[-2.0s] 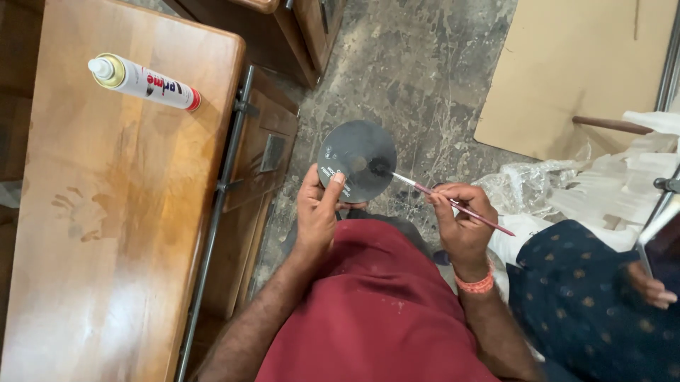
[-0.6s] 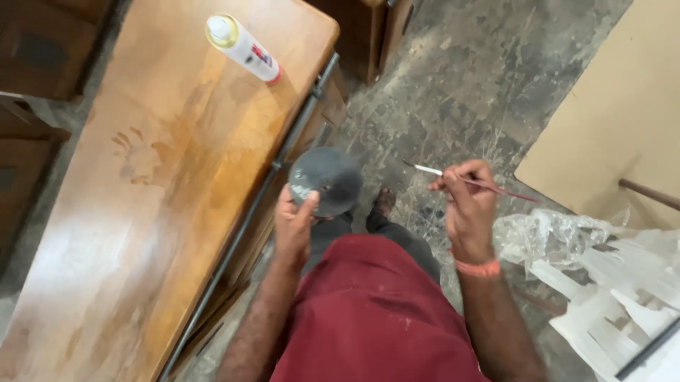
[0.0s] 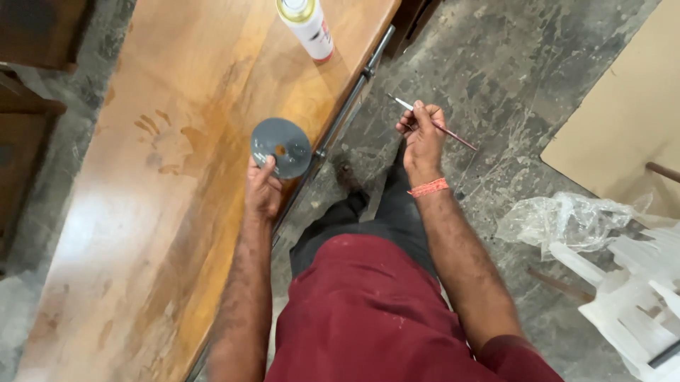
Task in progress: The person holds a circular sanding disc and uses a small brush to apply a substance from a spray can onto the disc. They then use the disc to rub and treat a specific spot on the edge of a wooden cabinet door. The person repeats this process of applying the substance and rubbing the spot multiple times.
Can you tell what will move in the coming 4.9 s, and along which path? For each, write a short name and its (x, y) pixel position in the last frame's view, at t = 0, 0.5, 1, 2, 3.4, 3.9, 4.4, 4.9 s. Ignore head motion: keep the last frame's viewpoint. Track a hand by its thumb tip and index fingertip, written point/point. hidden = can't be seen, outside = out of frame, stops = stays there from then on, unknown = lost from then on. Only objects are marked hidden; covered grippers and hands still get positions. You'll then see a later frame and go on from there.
dark gray sanding disc: (280, 149) (282, 151) (282, 151) (283, 152) (283, 150) (284, 151) (279, 151) (278, 209)
small maroon-handled paintbrush: (431, 122) (417, 103) (411, 99) (411, 99) (411, 98) (411, 94) (431, 130) (320, 248)
left hand: (271, 160)/(267, 148) (271, 158)/(269, 148) (271, 157)/(269, 146) (272, 158)/(269, 147) (272, 157)/(269, 147) (273, 157)/(271, 145) (270, 158)/(268, 148) (262, 217)/(263, 203)
right hand: (419, 105)/(422, 112) (402, 86)/(404, 89) (398, 83)/(401, 86) (396, 83)/(399, 86) (394, 84)/(399, 86) (396, 81)/(401, 83) (413, 119)/(417, 120) (302, 234)/(298, 226)

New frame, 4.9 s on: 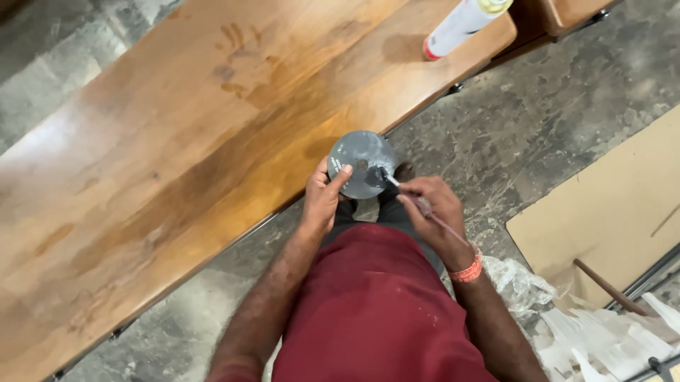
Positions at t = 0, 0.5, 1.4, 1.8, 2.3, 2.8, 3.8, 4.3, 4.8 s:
dark gray sanding disc: (362, 164) (316, 262) (135, 351) outside outside outside outside stops
small maroon-handled paintbrush: (425, 208) (376, 337) outside outside outside outside (140, 370) stops
left hand: (347, 165)/(347, 155) (303, 267)/(303, 251) (124, 359)/(126, 344) outside outside outside outside stops
right hand: (407, 191)/(413, 181) (346, 318)/(345, 318) outside outside outside outside (132, 363)/(135, 357) stops

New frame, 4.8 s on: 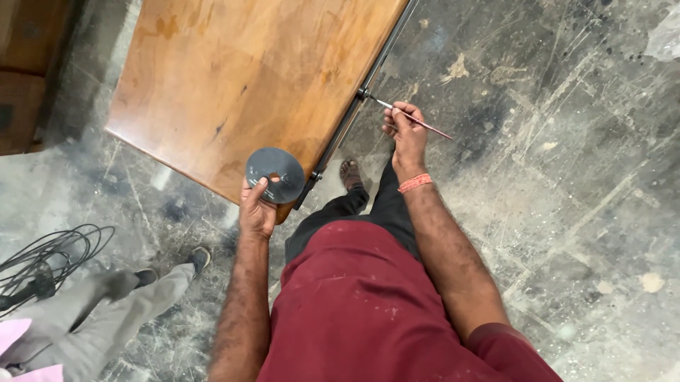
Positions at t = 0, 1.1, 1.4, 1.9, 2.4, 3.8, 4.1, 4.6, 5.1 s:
dark gray sanding disc: (275, 176) (276, 175) (276, 176) (276, 176) (273, 177) (264, 193) stops
small maroon-handled paintbrush: (409, 117) (407, 118) (409, 115) (408, 118) (421, 132) (359, 195) (357, 199) stops
left hand: (265, 182)/(259, 167) (265, 181)/(260, 167) (266, 182)/(260, 168) (266, 181)/(261, 168) (264, 185)/(258, 172) (252, 197)/(250, 184) stops
right hand: (396, 110)/(396, 105) (394, 112)/(393, 107) (395, 109)/(394, 104) (394, 110)/(393, 105) (404, 127)/(404, 123) (347, 192)/(345, 186) (344, 195)/(342, 189) stops

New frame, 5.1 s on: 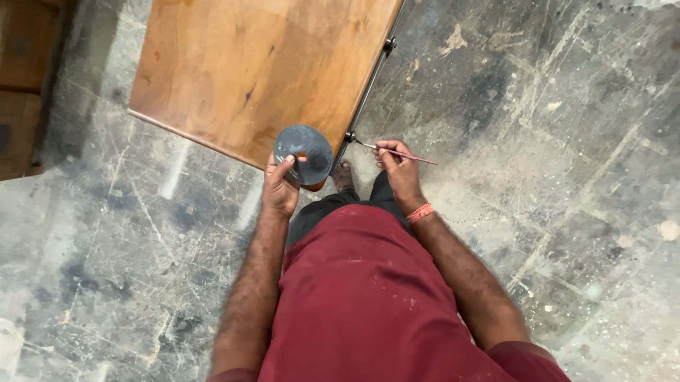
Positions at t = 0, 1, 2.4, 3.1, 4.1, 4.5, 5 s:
dark gray sanding disc: (304, 155) (303, 155) (303, 156) (303, 154) (342, 139) (486, 59) outside
small maroon-handled paintbrush: (395, 152) (396, 152) (393, 149) (394, 150) (473, 159) (591, 98) outside
left hand: (291, 159)/(288, 147) (290, 159)/(287, 147) (290, 160)/(288, 148) (290, 160)/(287, 148) (330, 139)/(325, 126) (475, 58)/(468, 48) outside
right hand: (381, 150)/(378, 145) (380, 151)/(377, 145) (379, 150)/(376, 144) (379, 150)/(376, 145) (449, 151)/(447, 143) (566, 87)/(579, 68) outside

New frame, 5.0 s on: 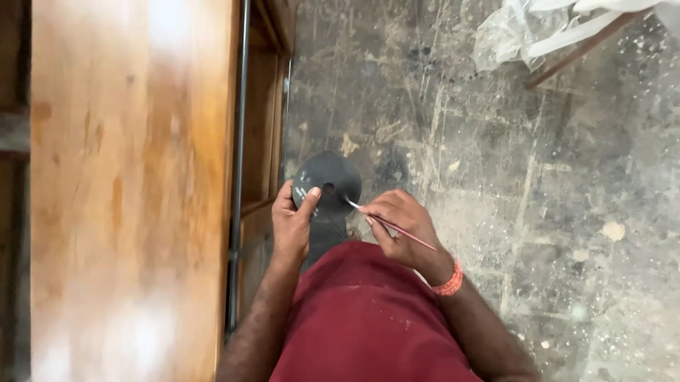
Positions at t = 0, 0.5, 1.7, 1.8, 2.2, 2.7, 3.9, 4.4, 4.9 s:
dark gray sanding disc: (327, 187) outside outside outside outside outside outside outside outside
small maroon-handled paintbrush: (390, 224) outside outside outside outside outside outside outside outside
left hand: (317, 193)/(313, 185) outside outside outside outside outside outside outside outside
right hand: (368, 219)/(363, 209) outside outside outside outside outside outside outside outside

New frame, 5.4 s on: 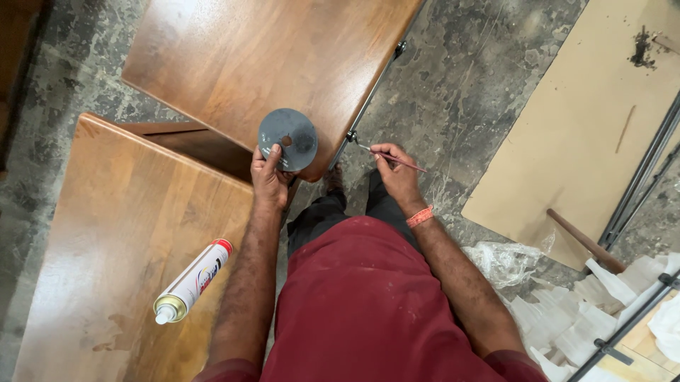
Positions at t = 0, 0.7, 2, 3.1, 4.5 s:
dark gray sanding disc: (288, 139) (288, 140) (288, 139) (301, 143) (392, 133)
small maroon-handled paintbrush: (389, 157) (393, 153) (389, 156) (404, 157) (532, 121)
left hand: (276, 147)/(274, 138) (276, 147)/(274, 138) (276, 146)/(274, 138) (289, 146)/(284, 136) (376, 147)/(369, 129)
right hand: (377, 156)/(374, 149) (382, 151)/(378, 144) (378, 156)/(374, 150) (388, 153)/(385, 145) (510, 115)/(504, 99)

